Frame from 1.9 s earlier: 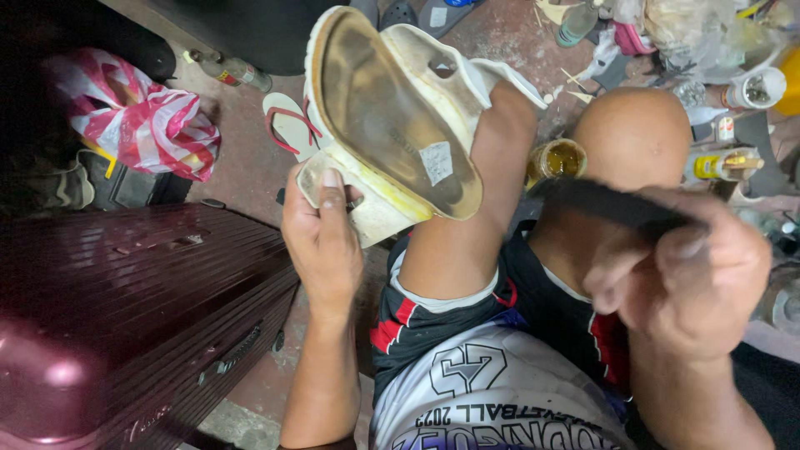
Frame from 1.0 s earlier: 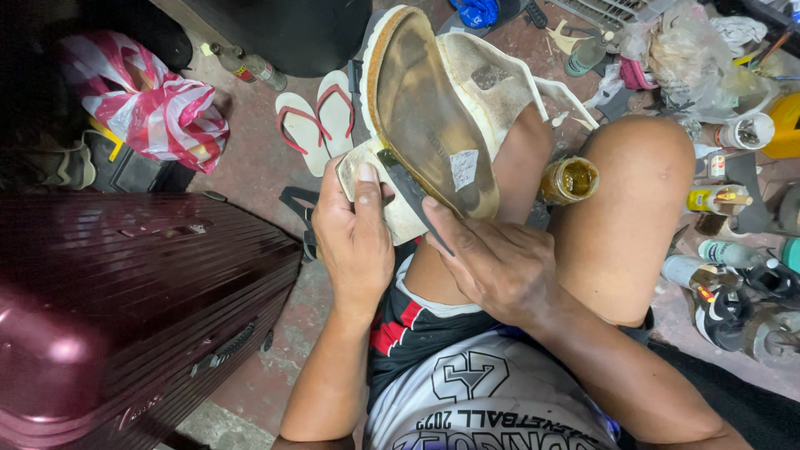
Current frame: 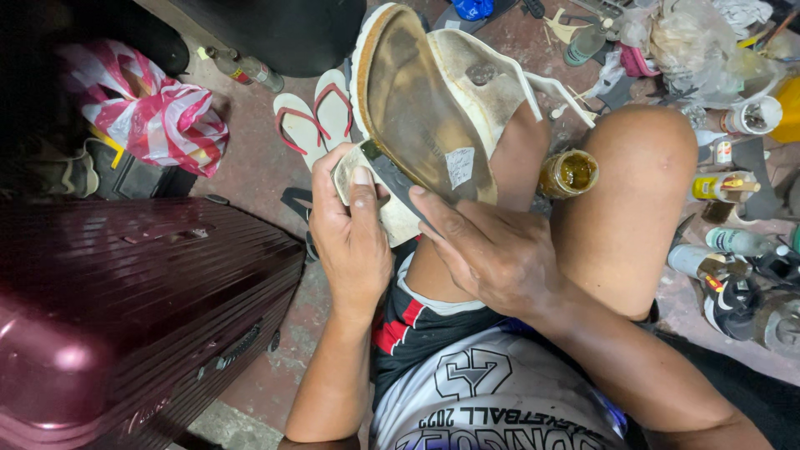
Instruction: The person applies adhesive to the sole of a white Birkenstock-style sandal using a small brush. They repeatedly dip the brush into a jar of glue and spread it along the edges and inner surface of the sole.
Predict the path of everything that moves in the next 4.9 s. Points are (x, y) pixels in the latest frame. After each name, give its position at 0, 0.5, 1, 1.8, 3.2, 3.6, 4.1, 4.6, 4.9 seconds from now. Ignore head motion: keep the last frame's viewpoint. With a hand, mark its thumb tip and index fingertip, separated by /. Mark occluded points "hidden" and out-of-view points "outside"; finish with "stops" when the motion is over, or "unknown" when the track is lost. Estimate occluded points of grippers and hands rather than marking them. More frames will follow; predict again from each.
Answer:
flat black glue brush: (400, 185) (413, 196) (453, 207) (420, 183) (449, 211) (445, 210) (448, 215) (446, 214) (435, 204)
right hand: (429, 228)/(421, 186) (435, 236)/(432, 194) (482, 234)/(473, 199) (454, 208)/(440, 185) (481, 245)/(446, 210) (478, 243)/(444, 209) (476, 242)/(441, 212) (477, 244)/(440, 214) (464, 237)/(429, 204)

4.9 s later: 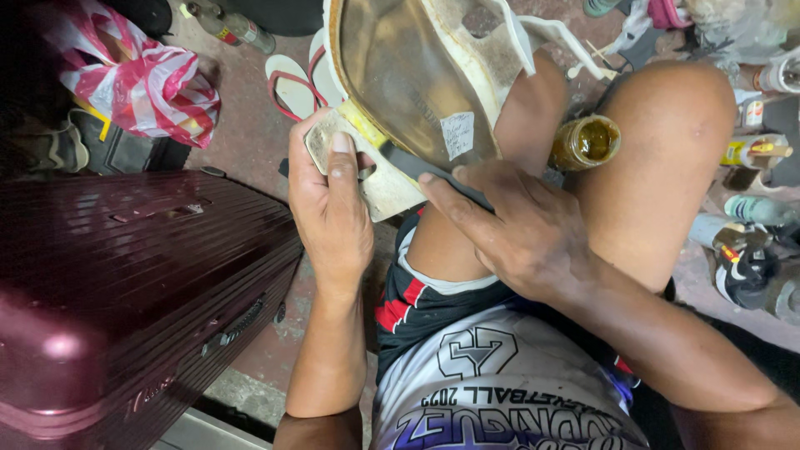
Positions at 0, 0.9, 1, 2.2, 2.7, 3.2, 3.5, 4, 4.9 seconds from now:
white Birkenstock-style sandal: (412, 85) (410, 77) (405, 76) hidden hidden (517, 148) (400, 120) (417, 151) (383, 163)
flat black glue brush: (435, 176) (395, 142) (391, 139) hidden hidden hidden outside outside outside
right hand: (467, 212)/(428, 177) (436, 185)/(397, 145) (442, 170)/(422, 134) (745, 155)/(781, 97) outside (541, 130)/outside (441, 35)/outside (398, 45)/outside (305, 52)/outside

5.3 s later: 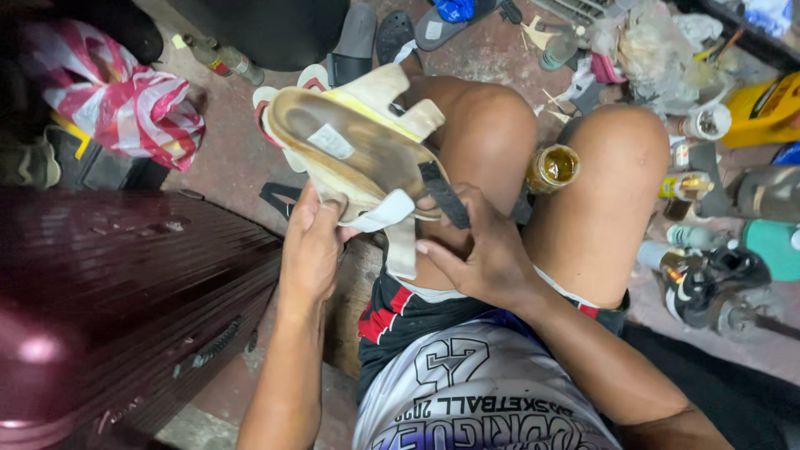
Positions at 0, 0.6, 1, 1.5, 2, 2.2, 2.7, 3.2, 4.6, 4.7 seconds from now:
white Birkenstock-style sandal: (356, 153) (375, 149) (383, 143) (382, 148) (380, 143) (387, 136) (384, 134) (400, 125) (393, 109) (395, 109)
flat black glue brush: (444, 195) (456, 243) (493, 234) (615, 177) (584, 166) (573, 163) (603, 192) outside (400, 151) (392, 138)
left hand: (342, 200)/(349, 166) (365, 195)/(369, 160) (375, 192)/(377, 167) (384, 209)/(387, 191) (373, 218)/(344, 180) (376, 210)/(361, 172) (363, 199)/(372, 168) (359, 177)/(384, 158) (376, 178)/(369, 135) (378, 178)/(369, 135)
right hand: (432, 245)/(442, 202) (454, 274)/(438, 242) (484, 280)/(476, 261) (626, 208)/(631, 182) (582, 166)/(593, 156) (580, 157)/(588, 149) (625, 183)/(613, 180) outside (425, 204)/(408, 166) (425, 203)/(405, 157)

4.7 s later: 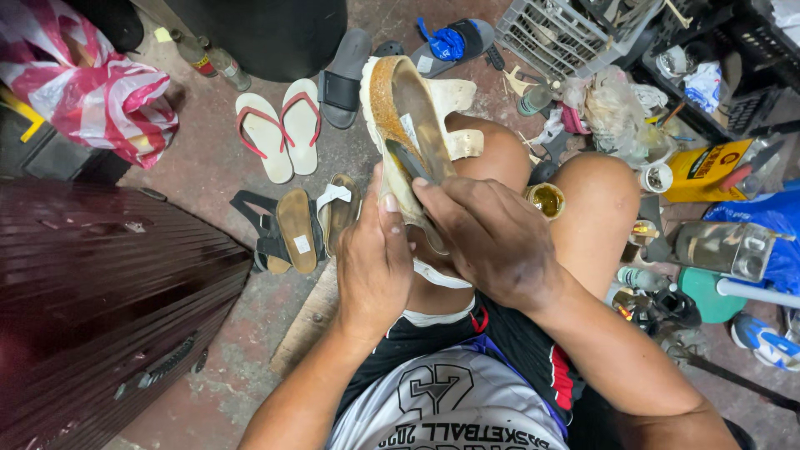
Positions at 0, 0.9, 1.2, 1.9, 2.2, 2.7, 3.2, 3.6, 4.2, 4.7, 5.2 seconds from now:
flat black glue brush: (410, 165) (479, 205) (460, 195) (461, 192) (461, 193) (457, 182) (443, 186) (439, 188) (440, 183) (442, 182) (410, 161)
right hand: (433, 229)/(424, 184) (483, 212)/(490, 195) (471, 199)/(477, 181) (477, 195)/(480, 180) (481, 198)/(481, 181) (476, 193)/(477, 176) (456, 197)/(460, 175) (439, 202)/(449, 175) (445, 200)/(453, 171) (446, 199)/(460, 168) (428, 203)/(432, 165)

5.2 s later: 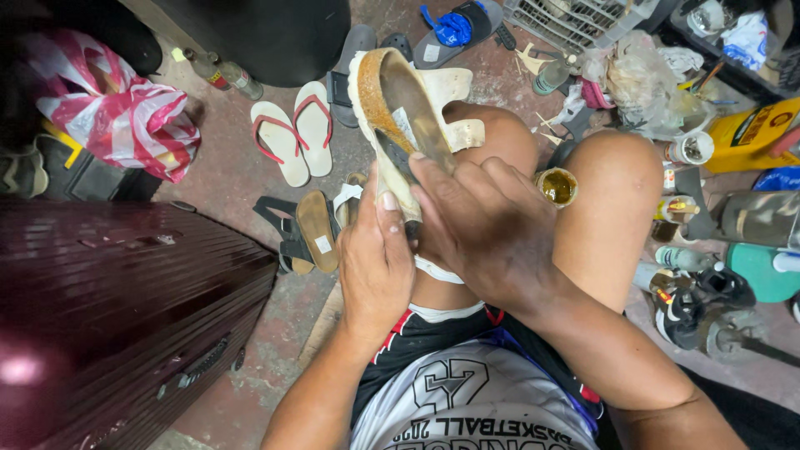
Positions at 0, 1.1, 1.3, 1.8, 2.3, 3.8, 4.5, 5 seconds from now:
white Birkenstock-style sandal: (402, 131) (400, 130) (400, 132) (409, 135) (409, 138) (415, 135) (402, 142) (387, 154)
flat black glue brush: (398, 157) (399, 157) (408, 161) (421, 163) (442, 178) (433, 147) (595, 170) (560, 192)
left hand: (388, 199)/(377, 155) (385, 199)/(375, 157) (384, 198)/(376, 158) (385, 195)/(382, 152) (380, 189)/(383, 152) (386, 192)/(382, 149) (370, 199)/(381, 166) (358, 207)/(372, 182)
right hand: (421, 199)/(420, 160) (418, 196)/(421, 153) (430, 196)/(433, 157) (449, 199)/(447, 163) (476, 195)/(454, 162) (464, 168)/(440, 156) (581, 180)/(600, 156) (569, 199)/(576, 186)

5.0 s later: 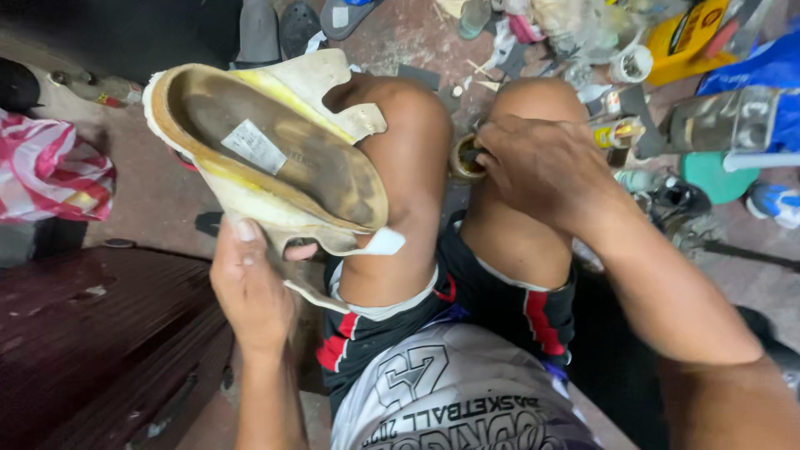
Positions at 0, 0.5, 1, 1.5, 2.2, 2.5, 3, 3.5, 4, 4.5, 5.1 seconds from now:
white Birkenstock-style sandal: (269, 156) (301, 174) (295, 162) (288, 145) (293, 128) (290, 132) (276, 142) (285, 143) (295, 139) (295, 138) (292, 154)
flat black glue brush: (472, 154) (525, 147) (506, 159) (476, 180) (321, 173) (348, 185) (332, 184) (329, 173) (310, 171) (324, 218) (320, 299)
left hand: (246, 225)/(264, 190) (283, 251)/(278, 207) (277, 239)/(272, 196) (265, 213)/(266, 167) (261, 193)/(266, 149) (266, 192)/(261, 149) (255, 195)/(251, 148) (258, 196)/(255, 150) (269, 192)/(264, 146) (264, 187)/(269, 147) (266, 201)/(269, 193)
right hand: (483, 160)/(487, 145) (543, 137)/(530, 135) (700, 95)/(674, 83) (497, 182)/(492, 154) (371, 182)/(347, 164) (385, 204)/(355, 194) (367, 186)/(349, 171) (365, 176)/(350, 166) (353, 193)/(340, 183) (367, 225)/(340, 205) (373, 295)/(360, 293)

